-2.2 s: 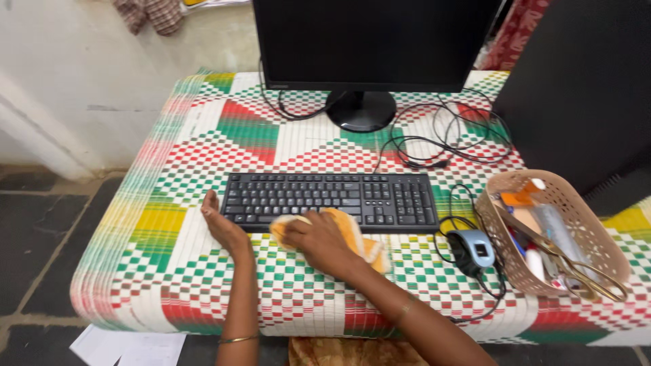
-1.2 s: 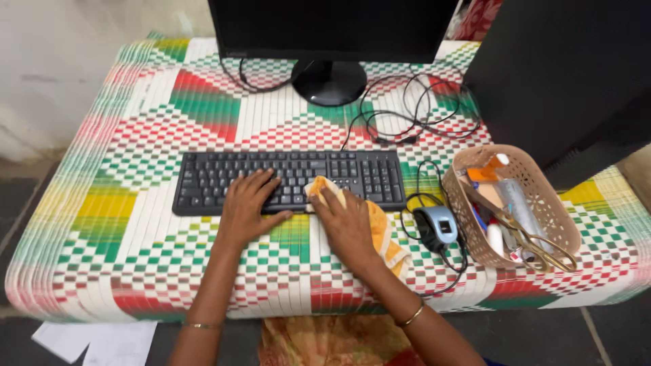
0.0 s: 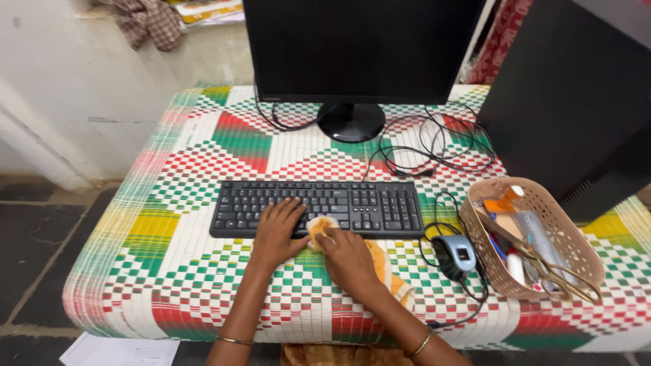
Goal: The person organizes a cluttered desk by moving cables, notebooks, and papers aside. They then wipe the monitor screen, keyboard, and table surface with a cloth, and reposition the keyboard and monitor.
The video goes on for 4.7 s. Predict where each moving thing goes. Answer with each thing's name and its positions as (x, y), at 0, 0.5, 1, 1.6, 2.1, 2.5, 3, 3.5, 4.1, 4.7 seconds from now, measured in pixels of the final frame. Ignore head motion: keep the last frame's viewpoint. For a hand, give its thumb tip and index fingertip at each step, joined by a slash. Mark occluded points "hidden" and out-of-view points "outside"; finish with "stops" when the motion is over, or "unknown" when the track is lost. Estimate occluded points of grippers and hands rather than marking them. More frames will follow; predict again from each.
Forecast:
orange and white cloth: (361, 260) (394, 229) (379, 208) (321, 199) (264, 196) (274, 214) (380, 248) (409, 250) (393, 223) (420, 222)
left hand: (311, 237)/(303, 206) (316, 238)/(302, 206) (307, 234)/(290, 209) (228, 199)/(200, 200) (207, 208)/(189, 206) (190, 225)/(185, 207) (198, 212)/(198, 197) (337, 218)/(326, 198) (343, 209)/(337, 188) (342, 209)/(335, 188)
right hand: (332, 254)/(321, 235) (369, 223)/(364, 202) (346, 188)/(350, 179) (280, 184)/(281, 178) (214, 206)/(212, 197) (224, 237)/(214, 223) (353, 255)/(336, 230) (382, 251)/(376, 223) (348, 209)/(346, 191) (397, 202)/(403, 190)

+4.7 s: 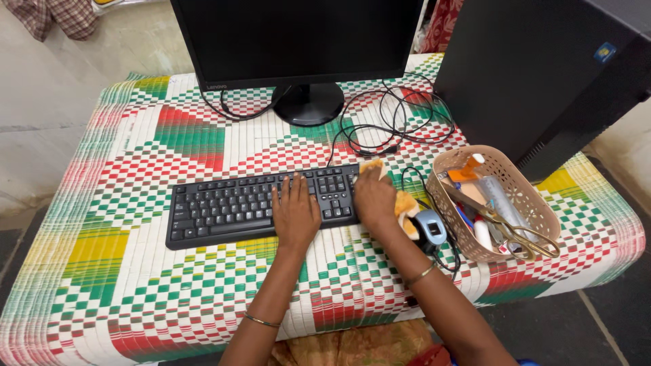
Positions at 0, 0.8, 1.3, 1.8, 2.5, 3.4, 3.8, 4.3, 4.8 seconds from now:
orange and white cloth: (392, 200) (355, 216) (353, 226) (347, 190) (347, 260) (332, 246) (370, 239) (363, 199) (365, 212)
left hand: (312, 198)/(302, 177) (321, 211)/(308, 184) (290, 234)/(275, 206) (289, 234)/(276, 207) (288, 234)/(275, 207) (288, 234)/(275, 205) (321, 229)/(297, 198) (327, 228)/(307, 199) (324, 229)/(304, 200)
right hand: (367, 183)/(372, 170) (346, 205)/(345, 189) (327, 233)/(317, 212) (328, 181)/(315, 165) (339, 247)/(324, 238) (315, 245)/(299, 224) (360, 223)/(351, 197) (349, 179)/(341, 164) (350, 198)/(344, 177)

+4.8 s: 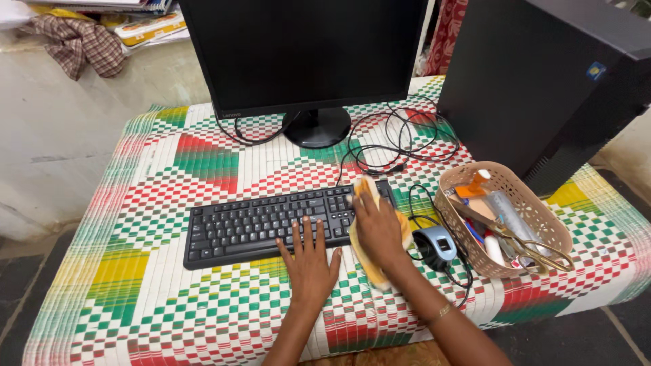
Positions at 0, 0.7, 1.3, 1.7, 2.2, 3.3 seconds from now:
orange and white cloth: (377, 232) (388, 220) (311, 251) (308, 243) (298, 227) (312, 249)
left hand: (337, 249)/(317, 221) (337, 250)/(318, 223) (243, 252)/(194, 248) (244, 250)/(195, 248) (231, 262)/(177, 254) (210, 258)/(172, 259)
right hand: (362, 219)/(356, 198) (379, 199)/(378, 180) (288, 248)/(276, 230) (289, 239)/(275, 226) (276, 217)/(263, 200) (294, 259)/(275, 245)

